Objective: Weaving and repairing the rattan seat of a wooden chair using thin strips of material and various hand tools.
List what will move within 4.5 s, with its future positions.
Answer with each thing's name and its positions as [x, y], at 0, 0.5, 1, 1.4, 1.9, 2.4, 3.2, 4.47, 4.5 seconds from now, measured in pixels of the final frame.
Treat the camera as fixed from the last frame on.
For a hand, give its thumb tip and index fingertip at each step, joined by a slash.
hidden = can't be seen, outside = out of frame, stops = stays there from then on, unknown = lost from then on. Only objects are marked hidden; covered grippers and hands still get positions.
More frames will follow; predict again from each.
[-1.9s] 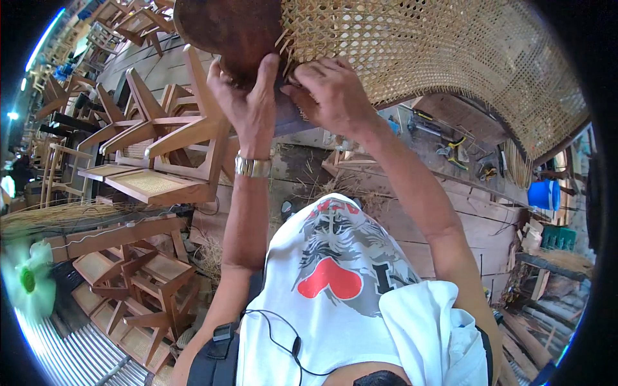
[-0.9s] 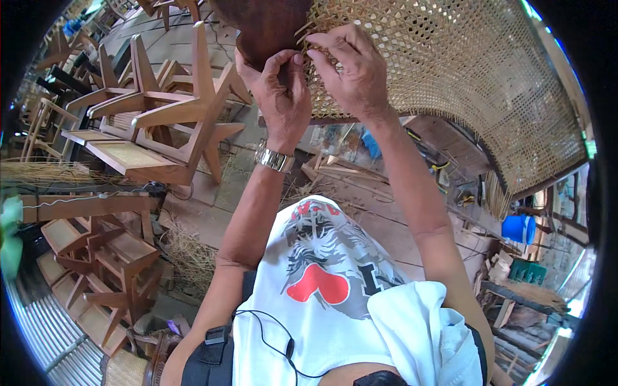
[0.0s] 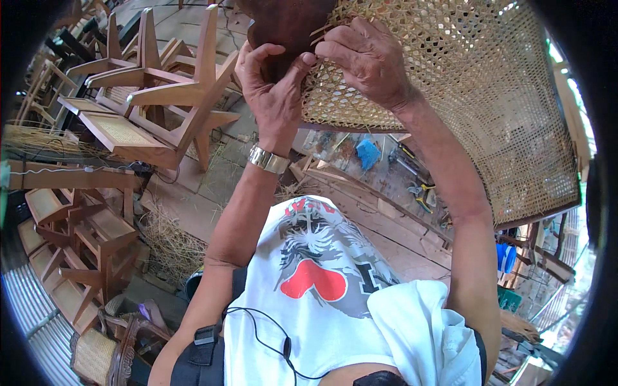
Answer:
left hand: [311, 59]/[282, 52] [316, 53]/[262, 48] [315, 54]/[268, 35] [320, 57]/[271, 30] [321, 56]/[263, 30] [322, 52]/[274, 28] [320, 55]/[268, 25] [322, 54]/[292, 39] [324, 53]/[294, 38]
right hand: [336, 58]/[320, 51] [344, 61]/[322, 51] [330, 56]/[320, 44] [334, 46]/[333, 38] [335, 58]/[321, 46] [336, 52]/[324, 42] [328, 42]/[328, 34] [364, 62]/[366, 58] [372, 67]/[375, 64]

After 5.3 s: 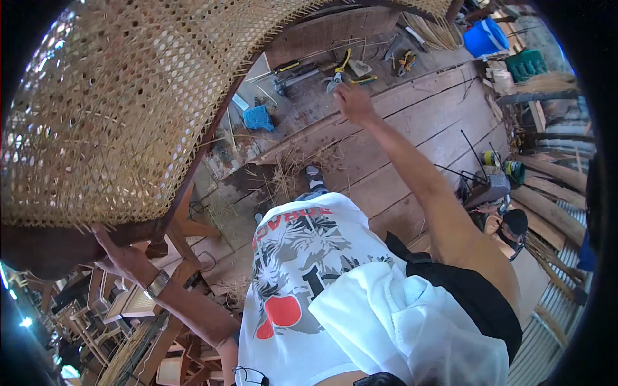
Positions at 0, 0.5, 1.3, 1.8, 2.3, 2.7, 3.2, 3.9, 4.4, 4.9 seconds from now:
metal-shafted hammer: [301, 77] [314, 76] [244, 134] [169, 176] [150, 193] [282, 181] [345, 131] [326, 89] stops
yellow and green handled snips: [346, 72] [346, 72] [346, 72] [346, 72] [346, 72] [346, 72] [346, 72] [346, 72] [362, 53] [287, 96]
left hand: [110, 227]/[88, 228] [120, 223]/[107, 224] [98, 230]/[97, 207] [96, 220]/[98, 198] [97, 212]/[90, 200] [113, 213]/[101, 195] [125, 195]/[116, 190] [120, 217]/[108, 224] [186, 179]/[180, 192] [233, 127]/[233, 130]
right hand: [334, 98]/[336, 91] [332, 73]/[325, 61] [276, 132]/[278, 126] [186, 156]/[185, 144] [184, 173]/[185, 159] [311, 177]/[315, 170] [359, 144]/[362, 141] [349, 87]/[350, 62] [366, 61]/[355, 43] [301, 91]/[295, 86]

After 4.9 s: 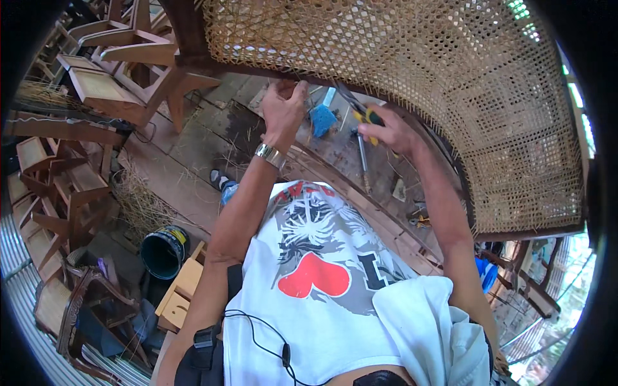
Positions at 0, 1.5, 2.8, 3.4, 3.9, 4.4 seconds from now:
yellow and green handled snips: [362, 114] [376, 150] [412, 180] stops
left hand: [301, 81]/[295, 83] [268, 131]/[269, 130] [288, 81]/[288, 74] [280, 76]/[280, 70] [279, 74]/[277, 70] [283, 79]/[281, 71]
right hand: [362, 129]/[361, 124] [374, 164]/[384, 141] [307, 102]/[296, 102] [326, 93]/[313, 92] [345, 81]/[321, 81] [336, 80]/[324, 79]

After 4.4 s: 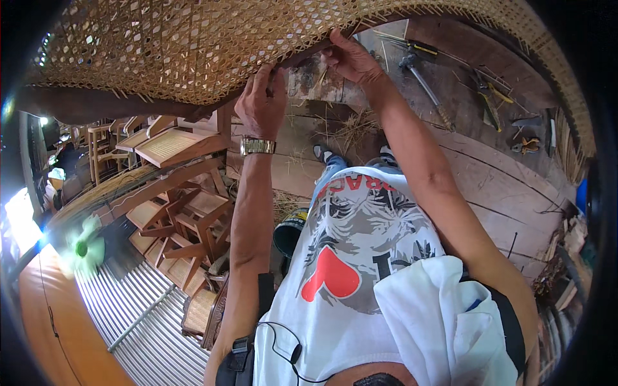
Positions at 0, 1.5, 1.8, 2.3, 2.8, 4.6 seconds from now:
left hand: [279, 72]/[272, 67] [282, 67]/[279, 68] [279, 64]/[275, 68] [300, 91]/[296, 93] [268, 106]/[273, 97] [299, 57]/[294, 55]
right hand: [336, 31]/[326, 37] [335, 28]/[325, 34] [327, 29]/[322, 36] [347, 56]/[341, 65] [391, 64]/[397, 58] [304, 71]/[313, 68]

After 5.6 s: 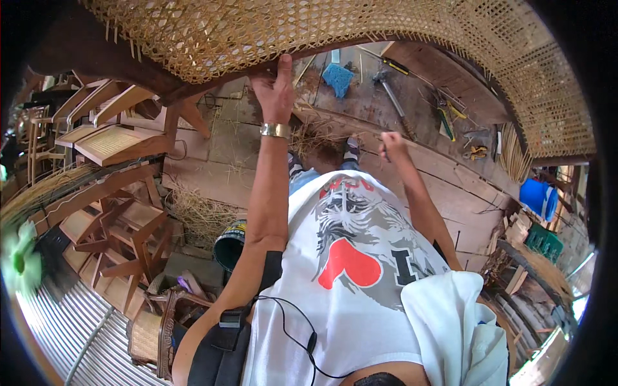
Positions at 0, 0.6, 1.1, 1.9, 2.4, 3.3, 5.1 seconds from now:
metal-shafted hammer: [393, 99] [393, 99] [393, 99] [362, 67] [327, 65] [318, 51] [420, 99]
thin dark awl: [383, 143] [328, 83] hidden hidden hidden hidden hidden
left hand: [286, 57]/[273, 63] [281, 58]/[262, 53] [272, 57]/[248, 55] [251, 56]/[257, 64] [254, 57]/[246, 65] [249, 54]/[256, 56] [296, 98]/[298, 95]
right hand: [378, 132]/[378, 136] [333, 92]/[334, 84] [398, 95]/[403, 89] [375, 78]/[378, 69] [337, 70]/[340, 58] [331, 56]/[338, 47] [338, 125]/[335, 123]

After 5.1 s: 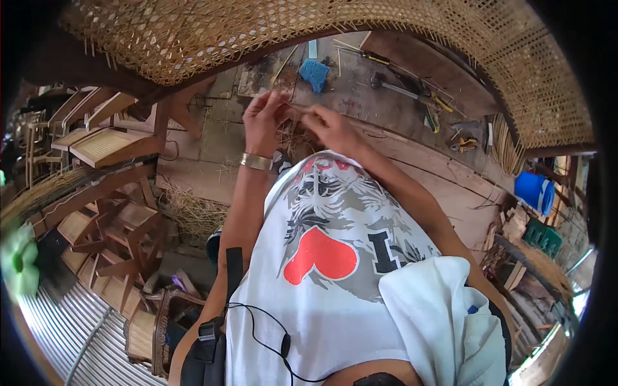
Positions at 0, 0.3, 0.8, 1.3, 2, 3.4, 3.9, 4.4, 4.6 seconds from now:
thin rattan strip: [295, 108] [265, 118] [329, 124] [423, 216] [384, 139] [274, 95] [273, 51] stops
small metal blade: hidden hidden hidden hidden [275, 73] [256, 75] [236, 64] [237, 60] [241, 61]
left hand: [272, 94]/[275, 92] [225, 107]/[226, 107] [323, 118]/[323, 117] [307, 50]/[289, 52] [277, 82]/[279, 81] [258, 92]/[253, 91] [226, 77]/[222, 76] [234, 72]/[227, 72] [238, 72]/[231, 75]
right hand: [317, 120]/[315, 118] [418, 169]/[423, 167] [339, 130]/[338, 121] [423, 220]/[424, 220] [394, 148]/[391, 143] [282, 106]/[284, 99] [289, 57]/[290, 52] stops

